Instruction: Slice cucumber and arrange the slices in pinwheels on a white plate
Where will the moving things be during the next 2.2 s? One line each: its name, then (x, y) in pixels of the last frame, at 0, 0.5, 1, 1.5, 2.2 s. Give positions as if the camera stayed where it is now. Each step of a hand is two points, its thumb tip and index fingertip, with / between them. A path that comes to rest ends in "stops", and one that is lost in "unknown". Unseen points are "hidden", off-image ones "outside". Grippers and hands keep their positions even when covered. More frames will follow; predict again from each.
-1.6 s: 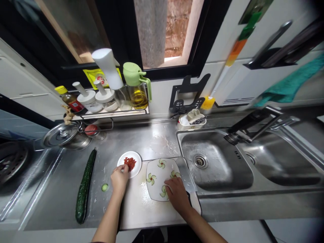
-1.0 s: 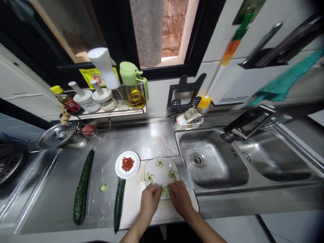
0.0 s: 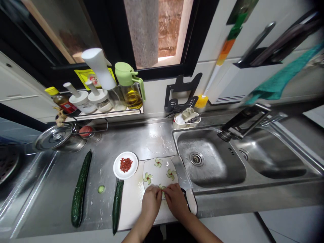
left hand: (161, 190)/(164, 195) (160, 190)/(164, 193) (147, 186)/(149, 185) (150, 187)/(147, 183) (149, 189)/(147, 184)
right hand: (169, 193)/(164, 191) (168, 192)/(164, 191) (176, 189)/(172, 185) (180, 182)/(177, 177) (178, 181)/(176, 180)

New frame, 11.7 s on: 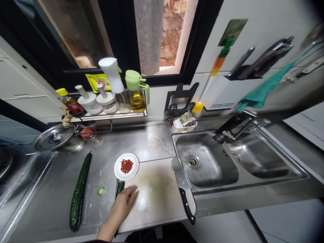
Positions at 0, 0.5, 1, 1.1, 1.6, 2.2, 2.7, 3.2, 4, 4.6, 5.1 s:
cucumber with a cut end: (119, 193) (119, 193) (119, 193) (119, 193) (119, 193) (119, 193) (120, 190) (119, 196) (155, 196) (154, 195) (145, 205)
black-handled kitchen knife: (182, 188) (182, 188) (182, 188) (182, 188) (182, 188) (182, 188) (182, 188) (181, 180) (172, 192) (167, 187) (168, 198)
left hand: (137, 192)/(138, 193) (133, 193)/(134, 191) (129, 191)/(130, 191) (129, 191)/(131, 191) (131, 191)/(132, 191) (130, 191)/(131, 190) (123, 190)/(125, 189) (125, 191)/(118, 189) (159, 192)/(161, 185) stops

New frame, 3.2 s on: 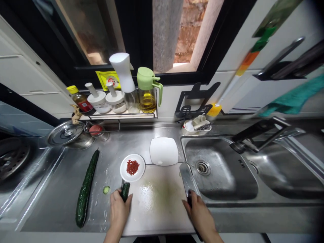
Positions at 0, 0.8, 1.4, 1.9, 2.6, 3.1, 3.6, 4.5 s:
cucumber with a cut end: (124, 196) (160, 201) (159, 200) (149, 209) stops
black-handled kitchen knife: (189, 189) (179, 202) (173, 194) (174, 207) (175, 207) (176, 208) (176, 206) (171, 200)
left hand: (130, 193)/(123, 191) (166, 200)/(168, 192) (167, 197)/(169, 191) stops
right hand: (188, 198)/(192, 193) (192, 218)/(184, 207) (190, 211)/(182, 203) (199, 229)/(184, 212) (202, 231)/(185, 214) (202, 228)/(185, 213) (200, 224)/(187, 215) (190, 214)/(181, 207)

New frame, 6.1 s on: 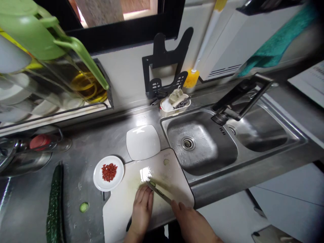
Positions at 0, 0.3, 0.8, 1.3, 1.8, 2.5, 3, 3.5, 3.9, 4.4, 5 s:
black-handled kitchen knife: (165, 197) (163, 195) (158, 190) (158, 187) (164, 196) (165, 199) (164, 195) (160, 191) (158, 188) (167, 184) (163, 197)
thin cucumber slice: hidden hidden hidden hidden (157, 187) (157, 187) (157, 187) (157, 187) (157, 187) (163, 179) (164, 180)
right hand: (190, 215)/(175, 208) (185, 210)/(174, 206) (177, 203)/(168, 200) (177, 200)/(167, 195) (188, 216)/(173, 205) (189, 215)/(175, 209) (185, 212)/(173, 207) (179, 206)/(170, 203) (175, 202)/(166, 198) (181, 198)/(171, 190) (188, 215)/(172, 204)

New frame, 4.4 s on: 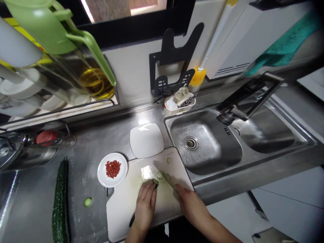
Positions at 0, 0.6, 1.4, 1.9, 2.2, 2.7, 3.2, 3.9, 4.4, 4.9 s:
black-handled kitchen knife: (171, 182) (167, 195) (166, 193) (163, 190) (160, 187) (161, 184) (169, 198) (170, 198) (167, 195) (164, 191)
right hand: (185, 196)/(175, 188) (192, 214)/(176, 203) (189, 209)/(176, 205) (180, 203)/(172, 202) (177, 201)/(169, 198) (180, 199)/(170, 194) (193, 216)/(179, 209) (193, 214)/(180, 210) (190, 211)/(177, 207) (184, 207)/(174, 204)

